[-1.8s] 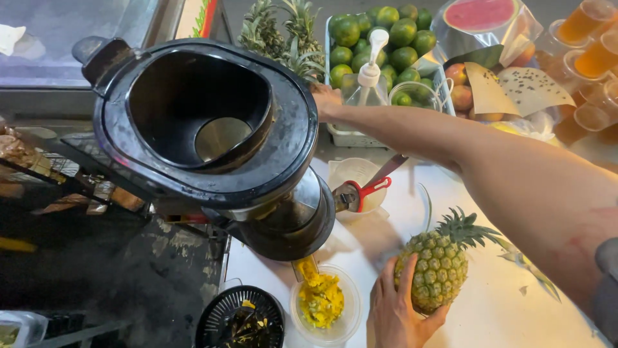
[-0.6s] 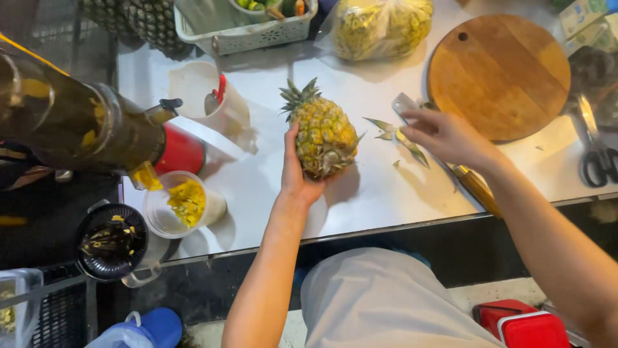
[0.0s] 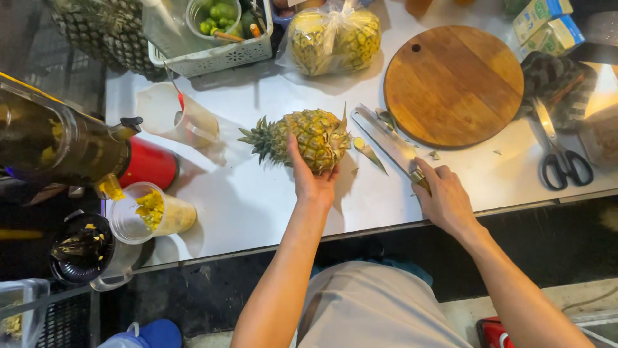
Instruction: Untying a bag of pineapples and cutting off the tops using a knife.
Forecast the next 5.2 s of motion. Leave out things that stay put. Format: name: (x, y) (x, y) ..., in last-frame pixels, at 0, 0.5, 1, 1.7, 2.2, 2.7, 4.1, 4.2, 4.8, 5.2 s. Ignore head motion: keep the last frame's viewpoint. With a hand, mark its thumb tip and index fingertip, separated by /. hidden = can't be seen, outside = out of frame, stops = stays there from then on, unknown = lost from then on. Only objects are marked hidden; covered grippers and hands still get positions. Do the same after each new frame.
yellow-green ripe pineapple: (311, 140) (331, 117) (363, 115) (341, 126) (318, 98) (262, 77) outside outside outside outside
wooden-handled knife: (402, 159) (379, 137) (388, 145) (366, 138) (386, 139) (353, 146) stops
left hand: (289, 140)/(308, 140) (320, 108)/(325, 137) (367, 145)/(344, 86) (342, 159)/(326, 102) (326, 145)/(297, 67) (291, 110)/(327, 131) (282, 163)/(281, 131) (282, 165)/(283, 130) (271, 165)/(269, 132) (282, 165)/(284, 130)
right hand: (413, 190)/(418, 161) (381, 176)/(386, 152) (400, 185)/(397, 165) (377, 170)/(376, 151) (393, 163)/(393, 141) (391, 55)/(327, 61) outside outside outside outside

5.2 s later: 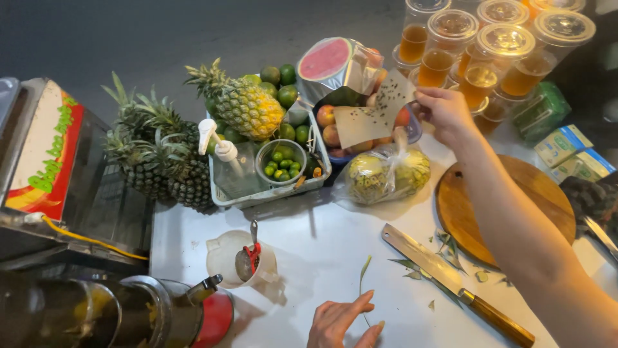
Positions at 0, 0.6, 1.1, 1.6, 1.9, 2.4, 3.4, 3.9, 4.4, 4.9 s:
sticky fly paper sheet: (377, 112) (350, 61) (367, 73) (410, 96) (428, 106) (349, 76) (344, 68) (344, 68) (344, 68) hidden
left hand: (373, 331)/(366, 294) outside/(355, 324) outside/(353, 314) (378, 347)/(370, 314) outside/(374, 331) outside/(381, 328) outside outside outside unknown
right hand: (419, 94)/(415, 90) (404, 20)/(392, 7) (409, 28)/(398, 17) (420, 50)/(413, 43) (431, 55)/(419, 55) (405, 75)/(406, 69) (317, 280)/(288, 300) (376, 328)/outside outside outside

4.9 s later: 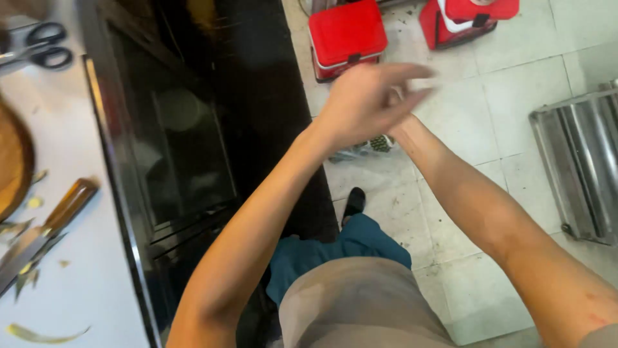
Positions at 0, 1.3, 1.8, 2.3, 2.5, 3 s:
large clear plastic bag of pineapples: (362, 148) (364, 143) (363, 137) (363, 130) stops
green pineapple: hidden (384, 165) (383, 166) (343, 162) (341, 169) (342, 161)
dark green pineapple: hidden hidden hidden (354, 146) (354, 155) (364, 157)
left hand: (427, 95)/(431, 73) (360, 166)/(355, 167) (360, 164)/(355, 166) (337, 158)/(334, 159) (331, 165)/(328, 166) (331, 158)/(330, 160)
right hand: (365, 73)/(348, 80) (389, 174)/(392, 154) (379, 170)/(393, 162) (366, 152)/(364, 157) (354, 152)/(354, 159) (355, 162)/(362, 167)

